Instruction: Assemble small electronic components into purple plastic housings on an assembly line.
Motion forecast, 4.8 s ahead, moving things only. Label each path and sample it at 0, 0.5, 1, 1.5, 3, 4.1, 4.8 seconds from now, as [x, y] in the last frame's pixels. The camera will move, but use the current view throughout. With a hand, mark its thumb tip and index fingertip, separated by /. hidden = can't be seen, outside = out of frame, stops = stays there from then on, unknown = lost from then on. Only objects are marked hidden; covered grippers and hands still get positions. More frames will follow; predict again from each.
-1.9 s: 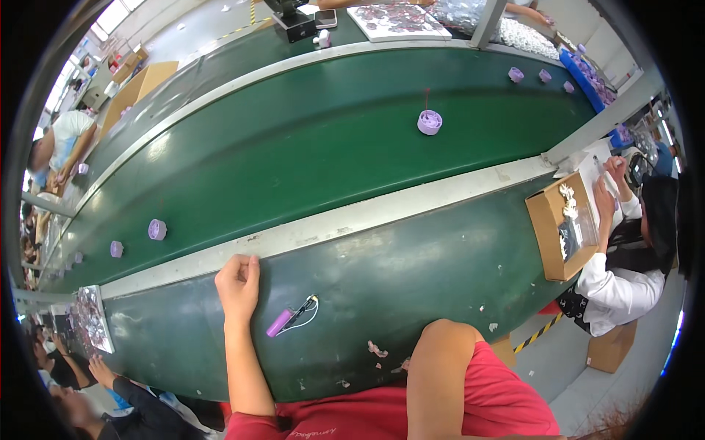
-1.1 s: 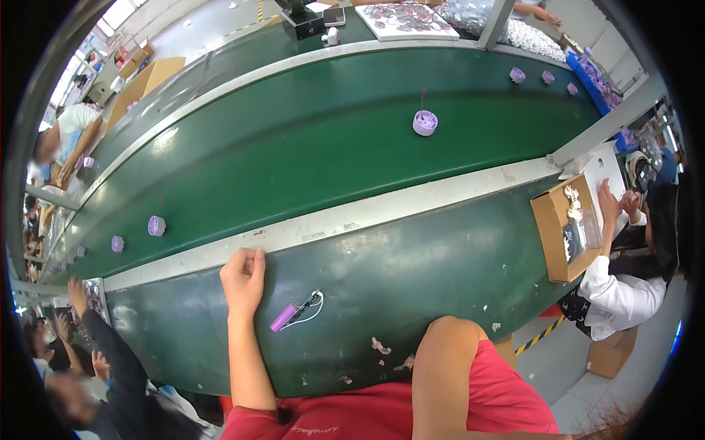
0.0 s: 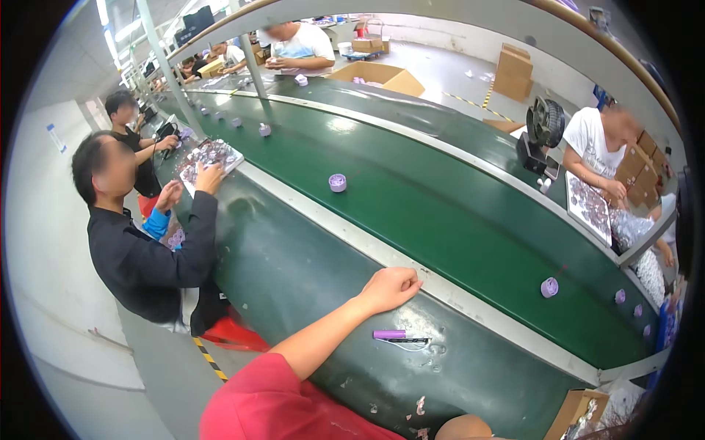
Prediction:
left hand: [420, 282]/[409, 286] [424, 283]/[411, 285] [422, 282]/[409, 286] [425, 283]/[412, 286] [424, 284]/[412, 287] [406, 275]/[398, 278] [397, 268]/[388, 274]
right hand: outside outside outside outside outside [526, 385]/[500, 395] [526, 375]/[518, 336]

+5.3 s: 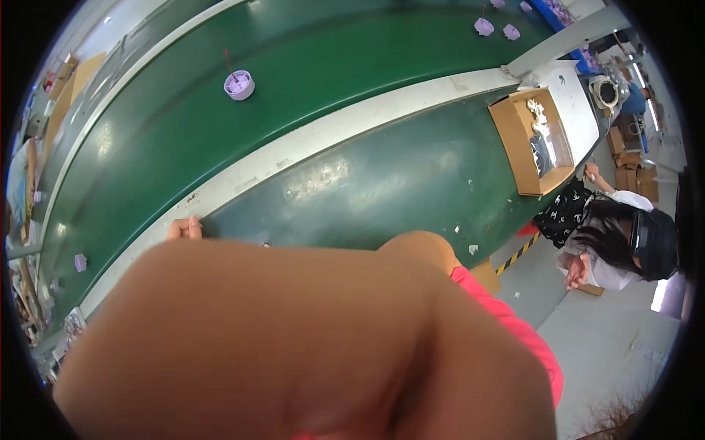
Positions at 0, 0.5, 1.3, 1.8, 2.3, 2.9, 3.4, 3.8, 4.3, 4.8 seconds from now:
right hand: [208, 359]/[196, 234] [331, 188]/[218, 119] [88, 326]/[99, 362] [114, 361]/[105, 357] [114, 403]/[97, 380] [125, 424]/[94, 375] [139, 433]/[93, 361] outside/[93, 354] outside/[91, 340] [138, 436]/[73, 286]

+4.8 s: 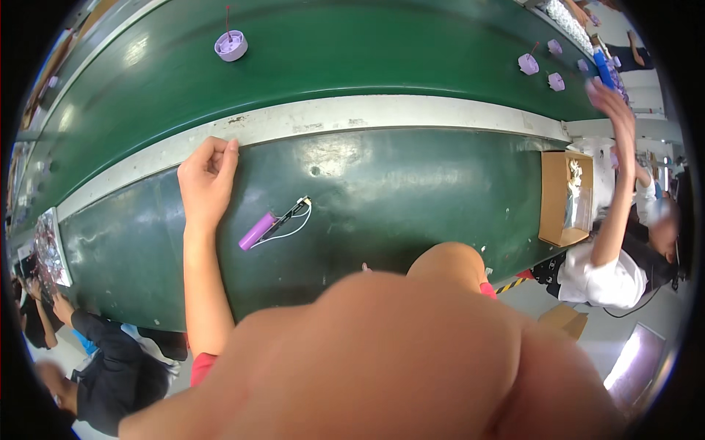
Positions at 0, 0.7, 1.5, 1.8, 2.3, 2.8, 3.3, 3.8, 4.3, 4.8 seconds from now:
purple round housing with red wire: [230, 45] [230, 45] [230, 45] [230, 45] [230, 45] [230, 45] [230, 45] [230, 45] [230, 45] [118, 102]
left hand: [234, 143]/[227, 157] [234, 143]/[227, 158] [240, 143]/[234, 154] [237, 140]/[230, 153] [234, 143]/[227, 157] [233, 145]/[227, 158] [238, 142]/[231, 152] [262, 126]/[252, 134] [328, 167]/[293, 146] [325, 175]/[306, 142]
right hand: outside/[62, 230] outside/[80, 256] unknown

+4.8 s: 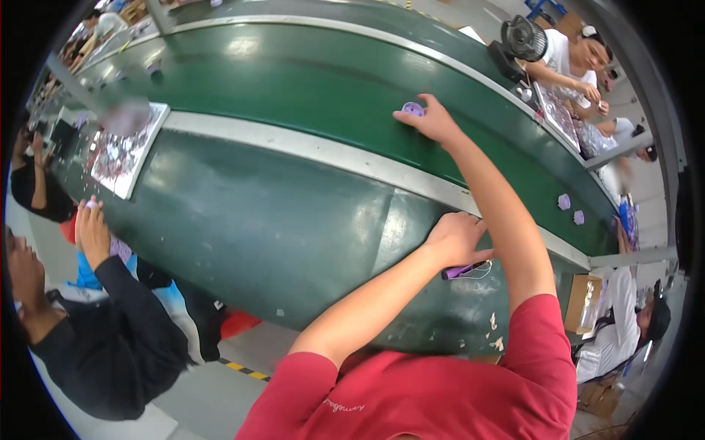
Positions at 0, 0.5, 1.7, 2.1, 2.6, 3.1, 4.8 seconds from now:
purple battery tester with circuit board: [466, 269] [481, 279] [441, 212] [471, 225] [472, 229] [478, 236] [479, 242]
purple round housing with red wire: [413, 112] [490, 195] [511, 254] [506, 250] [503, 242] stops
left hand: [491, 253]/[480, 230] [466, 291]/[475, 271] [449, 190]/[447, 190] [470, 224]/[468, 225] [469, 230]/[465, 226] [476, 237]/[471, 231] [476, 241]/[468, 235]
right hand: [397, 115]/[419, 98] [480, 199]/[480, 179] [501, 262]/[508, 244] [498, 250]/[510, 240] [497, 253]/[519, 228] [485, 260]/[489, 254] [483, 242]/[493, 230]

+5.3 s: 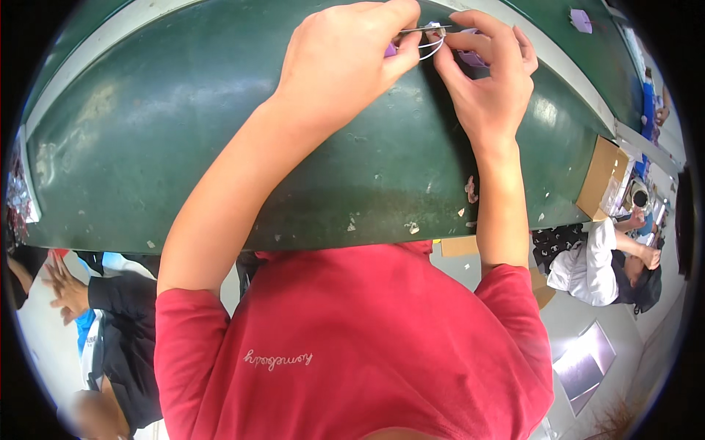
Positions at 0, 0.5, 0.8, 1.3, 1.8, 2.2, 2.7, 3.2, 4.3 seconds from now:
purple battery tester with circuit board: [412, 38] [412, 41] [412, 40] [410, 40] [413, 37] [417, 40] [398, 8] [427, 66] [433, 107]
purple round housing with red wire: [474, 48] [474, 51] [474, 48] [473, 50] [475, 48] [476, 49] [481, 55] [485, 63] [62, 147]
left hand: [415, 37]/[397, 28] [414, 40]/[398, 31] [412, 39]/[397, 29] [412, 35]/[396, 28] [413, 37]/[395, 28] [415, 40]/[396, 31] [409, 7]/outside [427, 63]/[417, 34] [435, 111]/[432, 78]
right hand: [440, 42]/[455, 18] [444, 48]/[455, 11] [441, 47]/[452, 9] [443, 49]/[450, 9] [443, 48]/[451, 10] [443, 47]/[453, 10] [447, 47]/[473, 11] [485, 81]/[504, 40] [450, 128]/[483, 93]

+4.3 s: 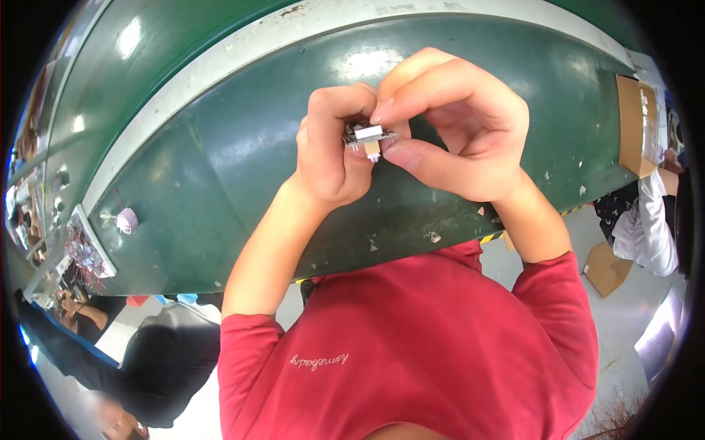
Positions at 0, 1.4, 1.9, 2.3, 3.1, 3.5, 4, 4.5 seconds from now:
purple battery tester with circuit board: [367, 139] [388, 95] [419, 67] [430, 47] [356, 19] [365, 19] [359, 52] [355, 59]
purple round housing with red wire: outside outside outside outside outside [433, 43] [467, 34] [462, 28]
left hand: [371, 140]/[372, 103] [392, 95]/[381, 88] [409, 73]/[391, 74] [413, 54]/[394, 56] [357, 14]/[350, 17] [363, 25]/[358, 30] [366, 54]/[358, 57] [363, 62]/[349, 62]
right hand: [396, 148]/[388, 112] [406, 92]/[403, 76] [433, 61]/[428, 53] [441, 39]/[436, 33] outside [425, 5]/[415, 21] outside [461, 77]/[455, 63]

